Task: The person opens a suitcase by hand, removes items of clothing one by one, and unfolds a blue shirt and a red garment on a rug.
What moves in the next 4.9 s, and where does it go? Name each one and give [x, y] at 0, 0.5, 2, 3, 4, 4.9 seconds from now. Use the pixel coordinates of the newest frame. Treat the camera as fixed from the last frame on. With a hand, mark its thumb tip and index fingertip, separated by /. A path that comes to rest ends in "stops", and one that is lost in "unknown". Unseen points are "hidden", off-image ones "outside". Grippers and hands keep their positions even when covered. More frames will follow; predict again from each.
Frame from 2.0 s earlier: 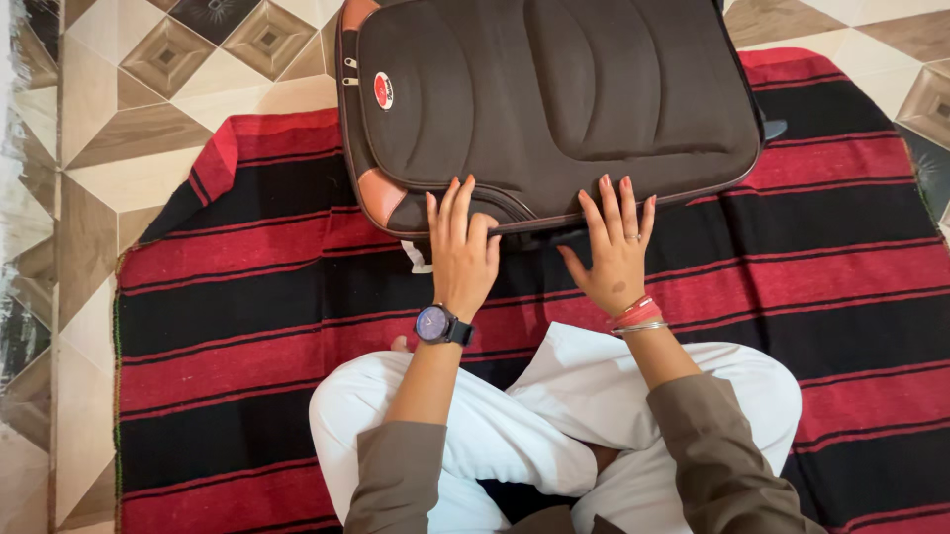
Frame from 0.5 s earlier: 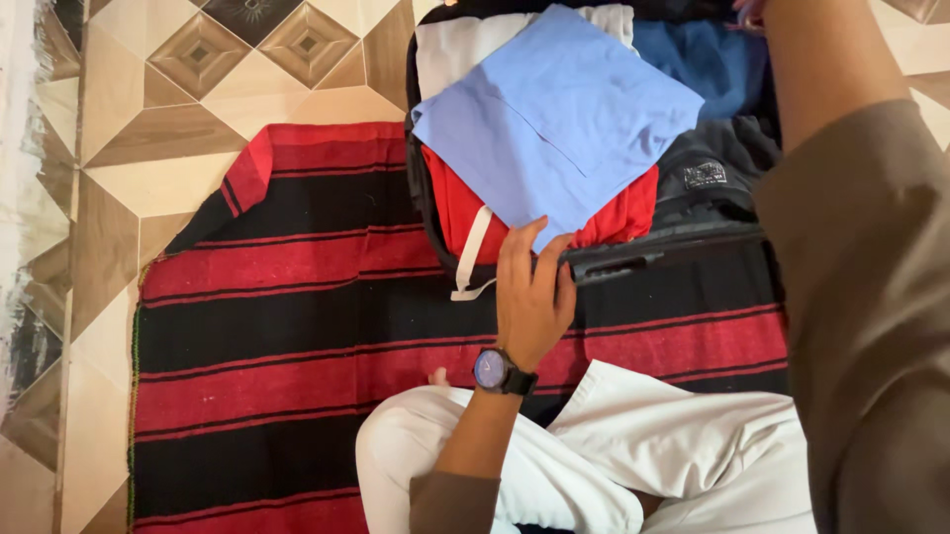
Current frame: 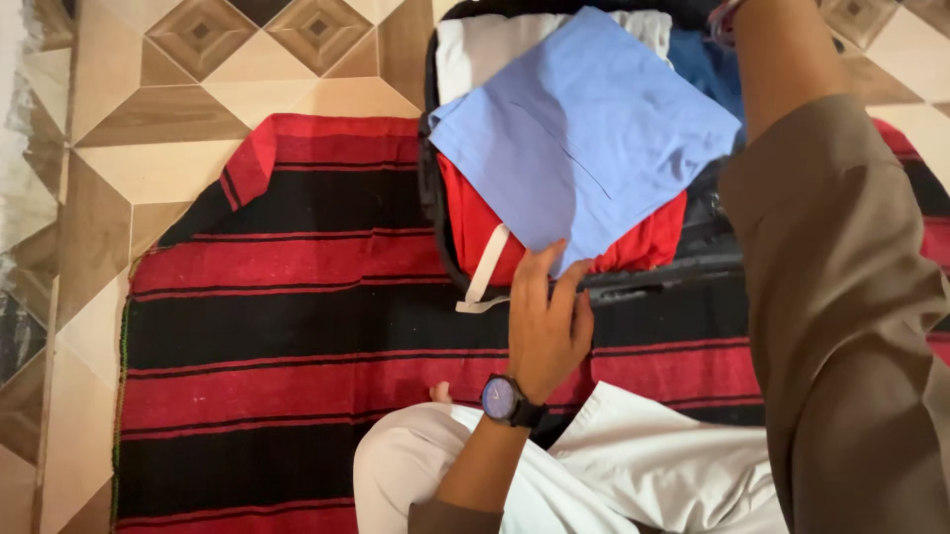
left hand: [583, 295]/[585, 261] [600, 309]/[588, 253] [594, 324]/[581, 269] [599, 318]/[598, 259] [622, 336]/[585, 258] [563, 296]/[531, 240]

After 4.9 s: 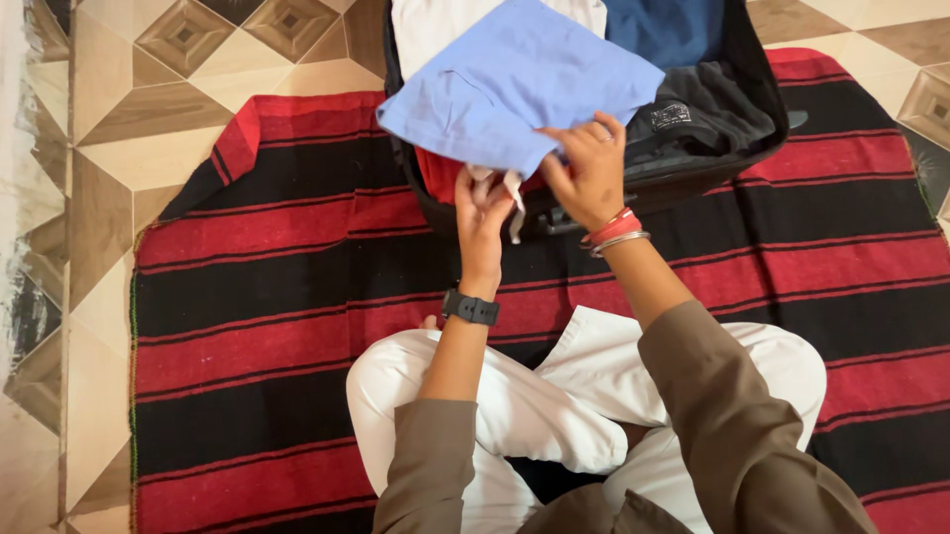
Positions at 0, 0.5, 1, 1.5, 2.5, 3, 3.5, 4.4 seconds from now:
light blue drawstring pants: [520, 86] [521, 88] [533, 65] [512, 104] [518, 109] [492, 122] [555, 96] [547, 92]
left hand: [506, 197]/[478, 158] [505, 200]/[485, 173] [483, 187]/[470, 161] [521, 197]/[489, 154] [514, 195]/[489, 166] [459, 183]/[421, 148] [400, 170]/[337, 138] [502, 180]/[500, 152]
right hand: [553, 162]/[546, 130] [543, 168]/[537, 127] [599, 113]/[584, 112] [581, 157]/[561, 147] [546, 190]/[530, 154] [540, 183]/[515, 150] [768, 48]/[768, 37] [721, 166]/[721, 156]

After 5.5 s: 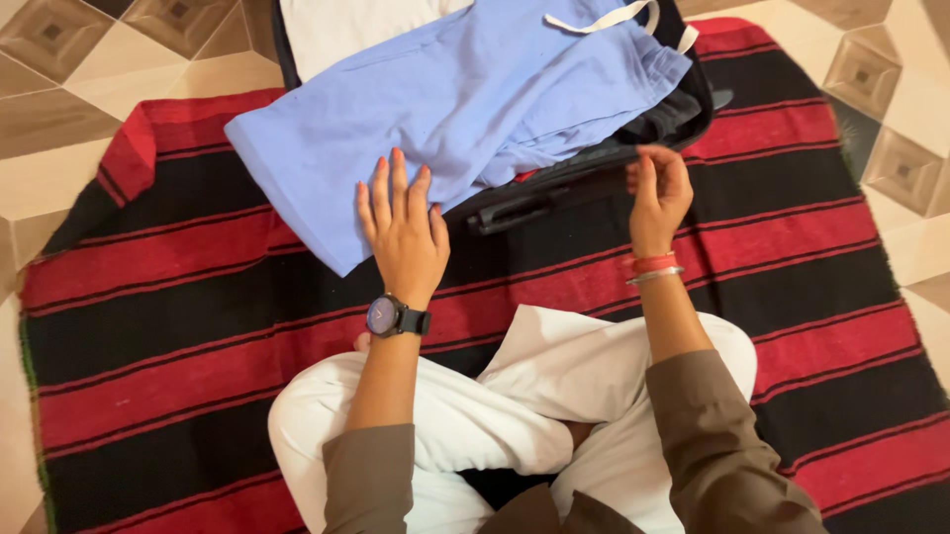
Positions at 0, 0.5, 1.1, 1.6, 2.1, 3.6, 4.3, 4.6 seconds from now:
left hand: [435, 210]/[425, 172] [430, 216]/[419, 175] [451, 217]/[435, 170] [470, 239]/[444, 166] [472, 253]/[441, 172] [486, 257]/[475, 201] stops
right hand: [644, 157]/[643, 149] [600, 99]/[635, 80] [644, 78]/[646, 76] [621, 111]/[646, 88] [633, 88]/[638, 65] [549, 92]/[546, 89] [513, 102]/[554, 47] [503, 126]/[533, 78]

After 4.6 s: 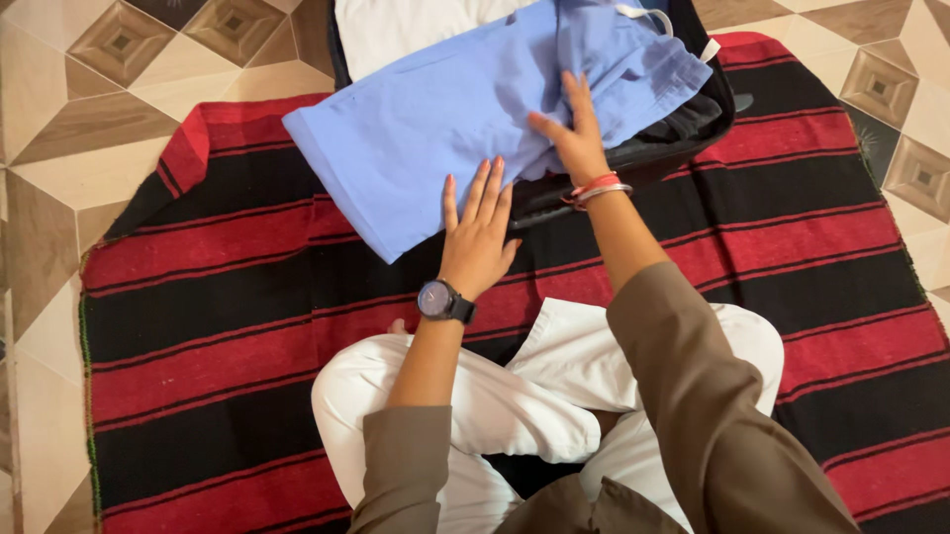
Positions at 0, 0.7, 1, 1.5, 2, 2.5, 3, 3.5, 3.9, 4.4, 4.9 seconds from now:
light blue drawstring pants: [502, 107] [505, 105] [495, 122] [510, 116] [504, 124] [504, 123] [502, 131] [501, 132] [501, 132] [497, 138] [487, 142]
left hand: [516, 241]/[508, 182] [425, 197]/[412, 155] [405, 203]/[384, 159] [381, 207]/[340, 178] [245, 252]/[266, 234] [233, 265]/[242, 240] [225, 270]/[226, 230] [387, 233]/[341, 201] [425, 252]/[355, 204] [405, 231]/[360, 199] [394, 222]/[372, 229]
right hand: [532, 121]/[561, 77] [451, 164]/[442, 115] [476, 149]/[473, 133] [489, 193]/[501, 144] [490, 192]/[503, 144] [490, 193]/[503, 145] [490, 194]/[502, 145] [490, 192]/[504, 145] [491, 192]/[502, 146] [507, 186]/[504, 159] [518, 187]/[512, 164]

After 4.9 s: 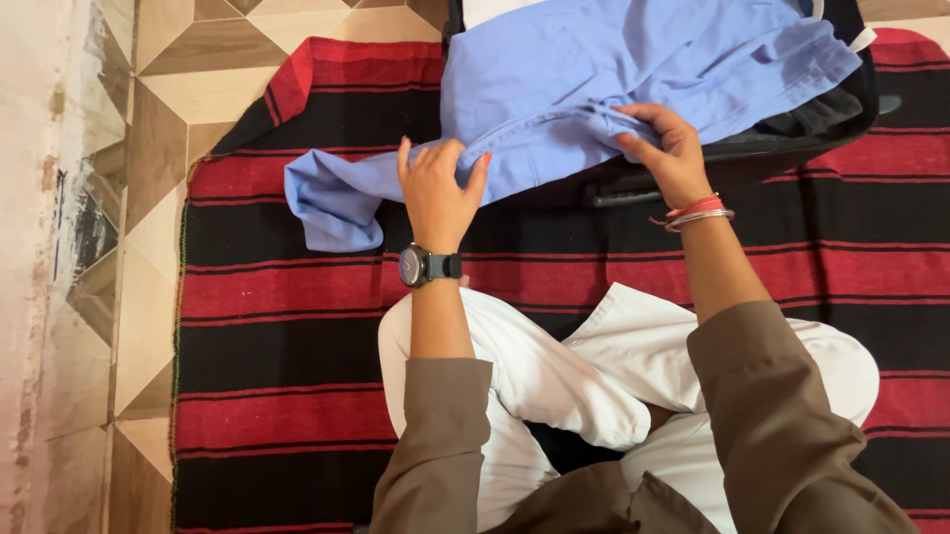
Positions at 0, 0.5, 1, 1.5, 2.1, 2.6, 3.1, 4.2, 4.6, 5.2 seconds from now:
light blue drawstring pants: [601, 86] [597, 91] [586, 91] [584, 92] [577, 84] [585, 95] [595, 72] [613, 94] [609, 89] [621, 85]
left hand: [488, 156]/[464, 159] [491, 159]/[481, 135] [512, 155]/[511, 149] [517, 158]/[513, 144] [522, 163]/[518, 113] [530, 163]/[519, 128] [516, 134]/[509, 122] [517, 155]/[517, 152] [533, 148]/[535, 105] [544, 156]/[537, 113]
right hand: [620, 143]/[620, 117] [613, 141]/[622, 113] [609, 136]/[618, 111] [612, 127]/[619, 108] [756, 49]/[767, 25] [776, 56]/[792, 55] [815, 63]/[808, 52] [565, 151]/[573, 93] [617, 81]/[610, 72] [624, 97]/[640, 45]

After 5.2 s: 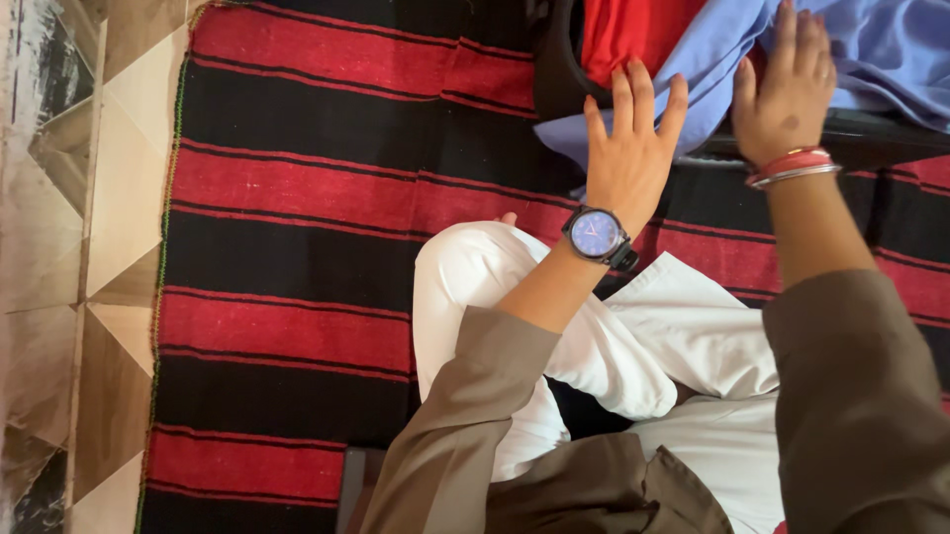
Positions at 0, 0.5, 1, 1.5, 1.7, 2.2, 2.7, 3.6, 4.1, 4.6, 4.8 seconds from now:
light blue drawstring pants: [750, 59] [760, 64] [792, 58] [788, 47] [784, 49] [797, 53] [789, 56] [779, 70] [787, 78] [813, 95] [817, 100]
left hand: [657, 126]/[671, 72] [630, 122]/[631, 99] [619, 100]/[610, 76] [554, 81]/[536, 37] [584, 124]/[557, 66] [580, 143]/[561, 118] [563, 102]/[558, 85] [491, 56]/[489, 34] [481, 56]/[481, 36] [623, 139]/[629, 116] [627, 152]/[639, 82]
right hand: [748, 75]/[795, 15] [730, 77]/[775, 26] [737, 93]/[778, 50] [734, 108]/[773, 67] [728, 113]/[770, 68] [781, 120]/[808, 78] [750, 118]/[786, 80] [763, 154]/[804, 134] [795, 190]/[815, 179] [771, 240]/[796, 222] [730, 252]/[738, 231]

